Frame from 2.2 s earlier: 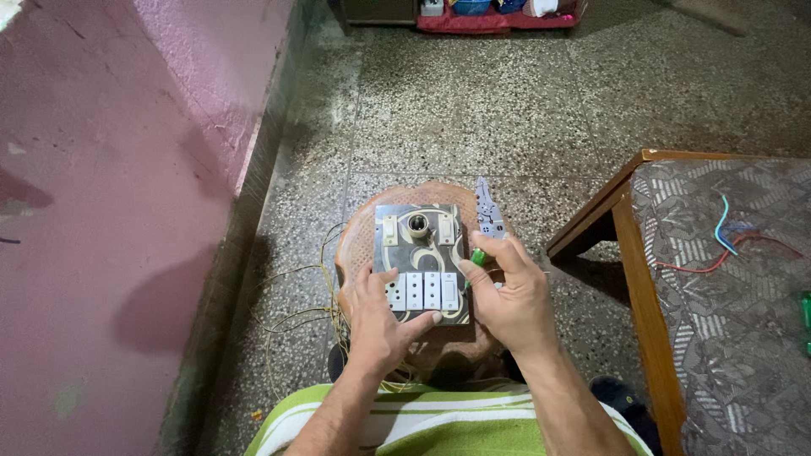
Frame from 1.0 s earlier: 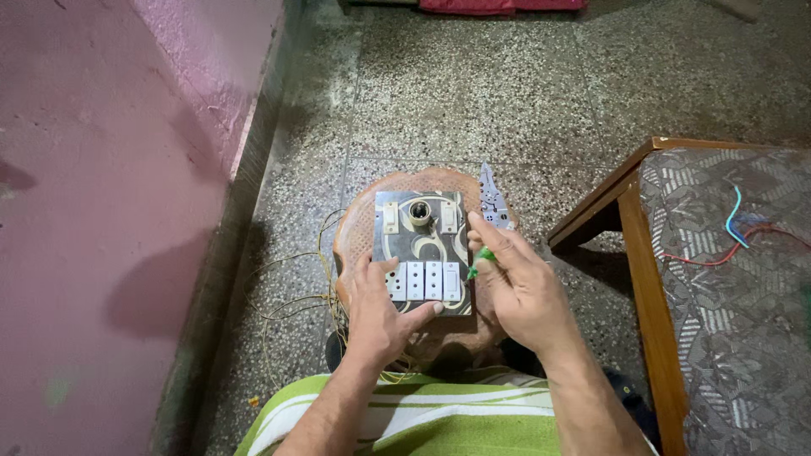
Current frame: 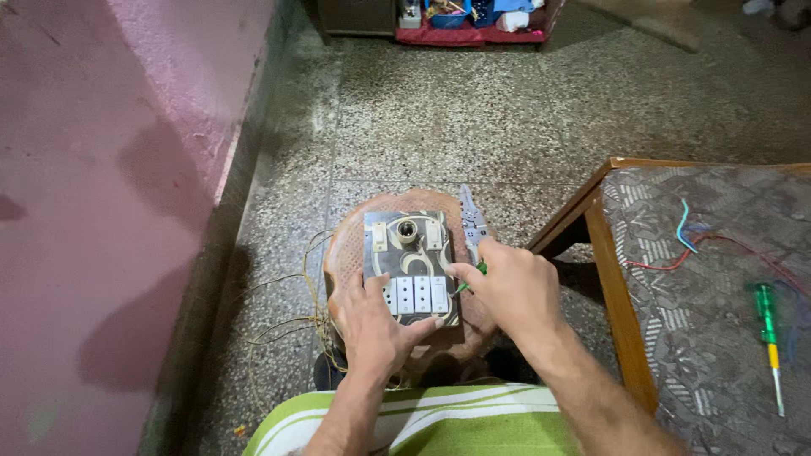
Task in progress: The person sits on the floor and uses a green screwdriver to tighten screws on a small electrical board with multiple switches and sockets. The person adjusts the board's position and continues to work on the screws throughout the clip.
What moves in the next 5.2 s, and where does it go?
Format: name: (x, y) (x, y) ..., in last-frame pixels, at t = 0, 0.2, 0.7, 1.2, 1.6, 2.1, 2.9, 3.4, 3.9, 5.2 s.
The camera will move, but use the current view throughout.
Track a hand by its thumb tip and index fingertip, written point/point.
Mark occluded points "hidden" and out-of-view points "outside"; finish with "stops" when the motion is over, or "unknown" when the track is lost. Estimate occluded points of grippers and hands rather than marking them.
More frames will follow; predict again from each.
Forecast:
small green tester screwdriver: (474, 277) (469, 278) (457, 280) (444, 282) (443, 281) (441, 280) hidden hidden hidden hidden
right hand: (447, 268)/(486, 268) (437, 275)/(466, 267) (442, 285)/(456, 274) (437, 292)/(447, 271) (442, 281)/(454, 273) (446, 286)/(443, 264) (434, 282)/(444, 270) (460, 292)/(457, 284) (457, 283)/(468, 279) (461, 280)/(474, 272)

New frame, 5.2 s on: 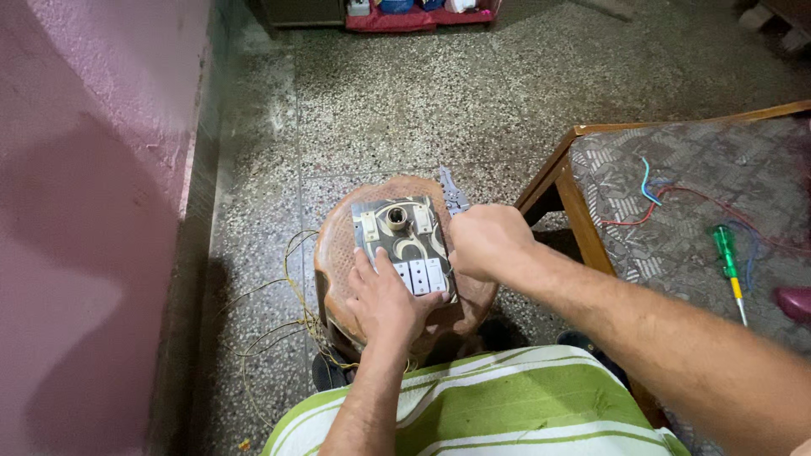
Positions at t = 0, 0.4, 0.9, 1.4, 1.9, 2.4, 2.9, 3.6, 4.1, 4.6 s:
right hand: (462, 256)/(473, 247) (460, 266)/(457, 261) (463, 255)/(464, 251) (458, 261)/(463, 260) (467, 255)/(468, 251) (464, 255)/(466, 249) (462, 251)/(464, 246) (465, 256)/(466, 247) (492, 264)/(496, 252) (488, 229)/(493, 247)

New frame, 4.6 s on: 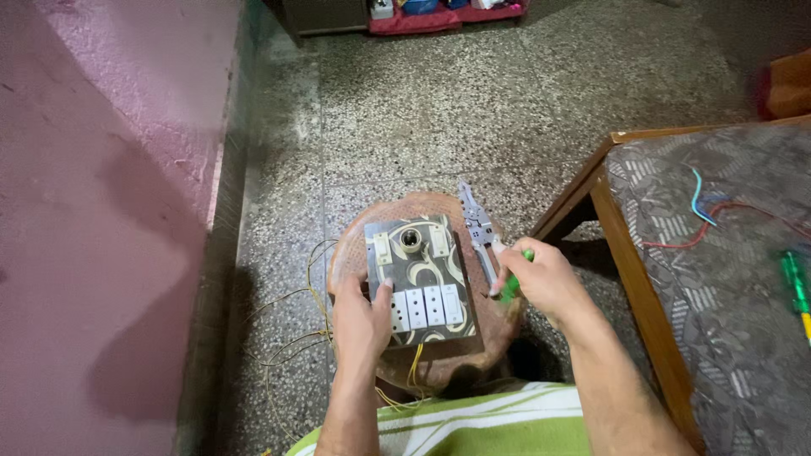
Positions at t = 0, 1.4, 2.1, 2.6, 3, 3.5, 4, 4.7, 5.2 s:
small green tester screwdriver: (514, 281) (482, 259) (494, 248) (494, 245) (491, 246) (494, 239) (491, 243) (484, 249) (483, 250)
left hand: (385, 282)/(366, 273) (388, 277)/(374, 267) (377, 269)/(362, 269) (365, 268)/(368, 252) (362, 266)/(368, 253) (359, 266)/(365, 253) (360, 267)/(367, 253) (358, 266)/(373, 245) (349, 258)/(373, 250)
right hand: (501, 253)/(506, 272) (465, 261)/(470, 256) (465, 251)/(466, 250) (465, 248)/(466, 247) (461, 248)/(463, 247) (461, 238)/(461, 237) (457, 244)/(458, 236) (452, 253)/(459, 251) (453, 253)/(456, 251)

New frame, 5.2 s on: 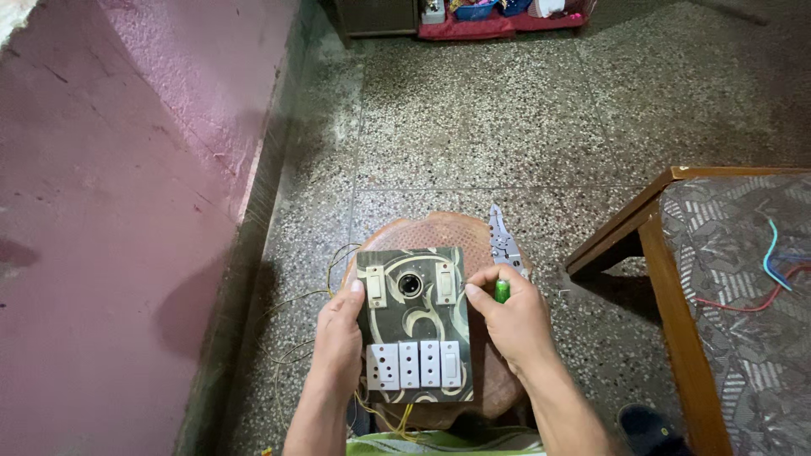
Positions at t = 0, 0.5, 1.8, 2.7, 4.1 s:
small green tester screwdriver: (502, 291) (501, 284) (494, 290) (452, 292) (411, 299)
left hand: (356, 285)/(383, 278) (361, 285)/(387, 280) (383, 301)/(383, 280) (382, 299)/(383, 277) (392, 306)/(387, 282)
right hand: (468, 291)/(472, 288) (475, 281)/(467, 243) (458, 279)/(455, 270) (416, 287)/(416, 276) (384, 296)/(386, 279)

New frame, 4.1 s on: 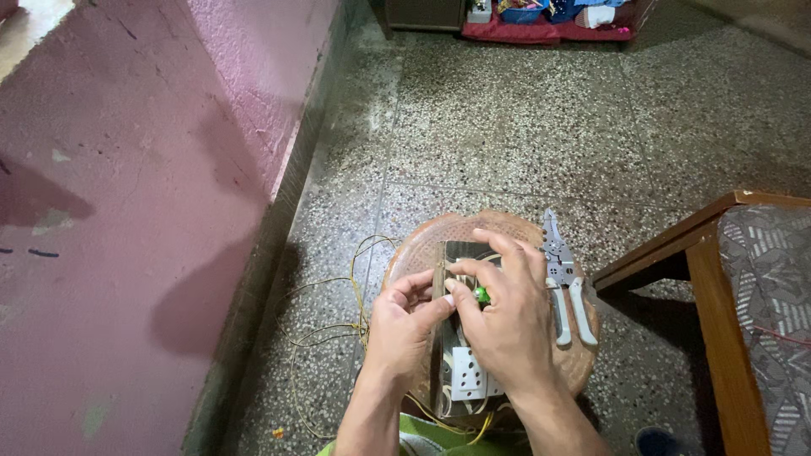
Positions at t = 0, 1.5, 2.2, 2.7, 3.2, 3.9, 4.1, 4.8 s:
small green tester screwdriver: (482, 295) (477, 294) (489, 290) (561, 256) (531, 251) (496, 259) (495, 258) (483, 264)
right hand: (454, 288)/(456, 271) (451, 282)/(463, 269) (468, 277)/(468, 262) (544, 255)/(562, 228) (525, 259)/(549, 219) (497, 264)/(519, 224) (495, 264)/(517, 224) (491, 275)/(498, 234)

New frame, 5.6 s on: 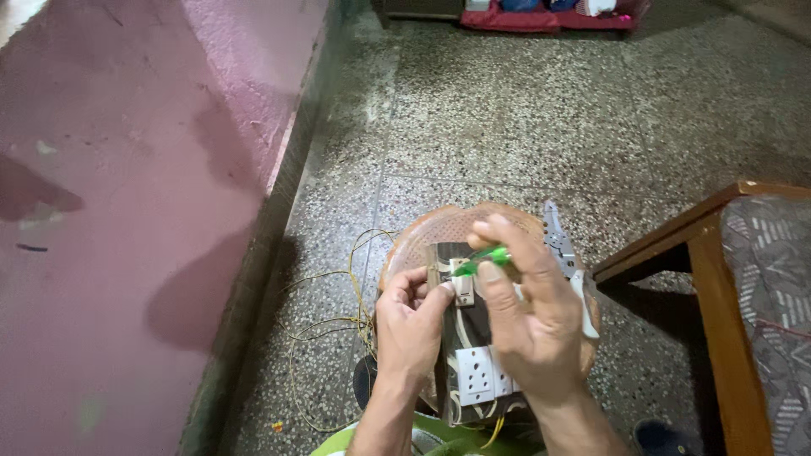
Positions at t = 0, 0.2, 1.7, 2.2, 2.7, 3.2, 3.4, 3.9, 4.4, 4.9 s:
small green tester screwdriver: (482, 261) (487, 262) (487, 255) (485, 256) (479, 260) (495, 254) (496, 249) (497, 257) stops
right hand: (485, 273)/(496, 227) (488, 266)/(506, 233) (494, 256)/(505, 219) (494, 269)/(507, 216) (480, 268)/(495, 228) (490, 257)/(523, 220) (485, 262)/(523, 208) (505, 260)/(526, 231) (508, 266)/(516, 217) (497, 254)/(515, 236)

